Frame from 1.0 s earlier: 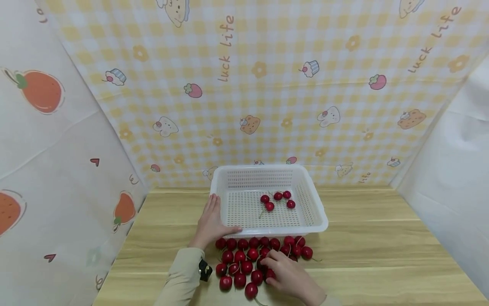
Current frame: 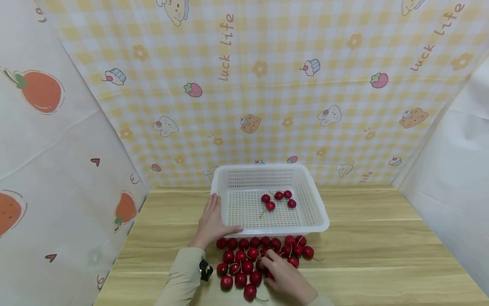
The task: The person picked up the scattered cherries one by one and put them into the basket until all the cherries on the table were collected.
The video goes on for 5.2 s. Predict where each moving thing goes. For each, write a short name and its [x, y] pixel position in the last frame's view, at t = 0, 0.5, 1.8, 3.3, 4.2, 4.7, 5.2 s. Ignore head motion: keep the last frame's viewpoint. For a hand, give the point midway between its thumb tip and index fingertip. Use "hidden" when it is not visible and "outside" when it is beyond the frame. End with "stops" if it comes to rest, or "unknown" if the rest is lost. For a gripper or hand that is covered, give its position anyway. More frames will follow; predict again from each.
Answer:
red cherry: [270, 275] [270, 277] [265, 186] hidden [253, 196] stops
right hand: [260, 277] [262, 283] [258, 195] [253, 191] [242, 176] [244, 252] [240, 291]

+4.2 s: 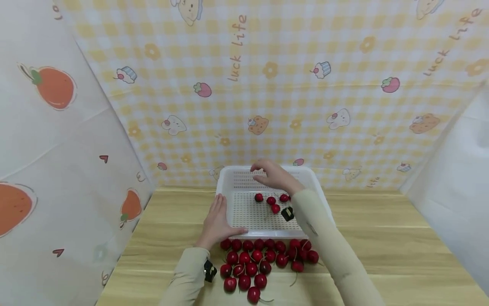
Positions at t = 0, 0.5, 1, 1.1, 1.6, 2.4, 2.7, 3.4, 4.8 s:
red cherry: [261, 281] [261, 281] hidden hidden hidden [262, 281] [266, 277] [272, 259] [277, 183]
right hand: [249, 177] [250, 254] [244, 293] [245, 294] [249, 297] [256, 287] [260, 284] [265, 255] [273, 184]

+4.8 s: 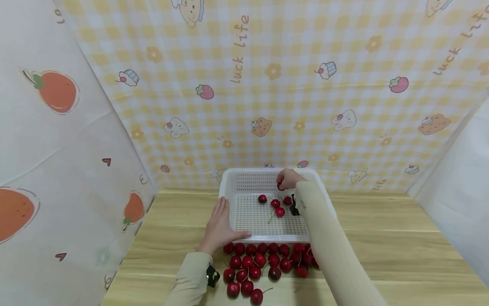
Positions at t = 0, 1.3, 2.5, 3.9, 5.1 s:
red cherry: [280, 185] [280, 196] stops
red cherry: [257, 297] [257, 297] [257, 294] [263, 265] [254, 177]
right hand: [277, 186] [265, 191] [251, 295] [258, 268] [252, 180]

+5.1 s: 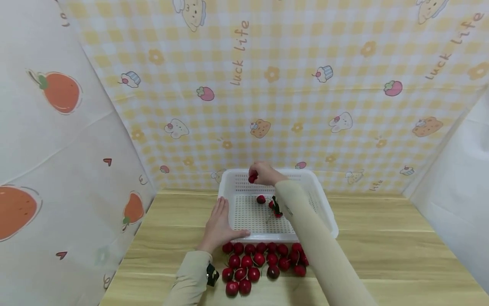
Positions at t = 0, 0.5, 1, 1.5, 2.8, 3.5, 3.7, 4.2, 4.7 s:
red cherry: [253, 178] [253, 191] [250, 196] [250, 198] [254, 207] stops
right hand: [250, 181] [252, 194] [248, 198] [249, 200] [235, 234] [237, 285] [238, 286] [247, 283] [248, 280]

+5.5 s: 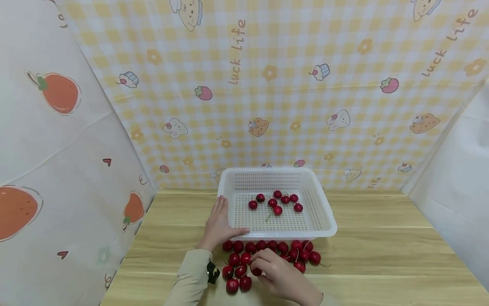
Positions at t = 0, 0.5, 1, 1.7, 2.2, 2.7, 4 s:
red cherry: [257, 270] [261, 234] [249, 182] [239, 186] [238, 195] [242, 202] [242, 202]
right hand: [252, 278] [258, 243] [245, 189] [237, 189] [235, 199] [236, 201] [234, 258]

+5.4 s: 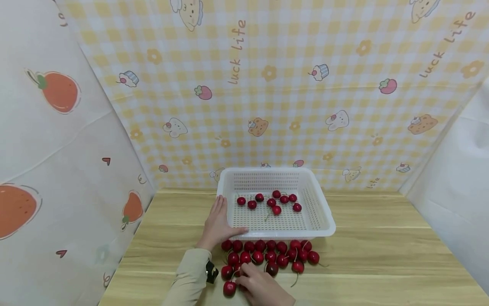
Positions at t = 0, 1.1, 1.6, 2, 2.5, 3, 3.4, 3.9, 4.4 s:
red cherry: [243, 286] [244, 288] [252, 254] [260, 188] [253, 172] [252, 183] [252, 189] [250, 198] [250, 198]
right hand: [234, 292] [234, 294] [245, 257] [254, 195] [248, 175] [250, 187] [249, 193] [247, 191] [235, 191]

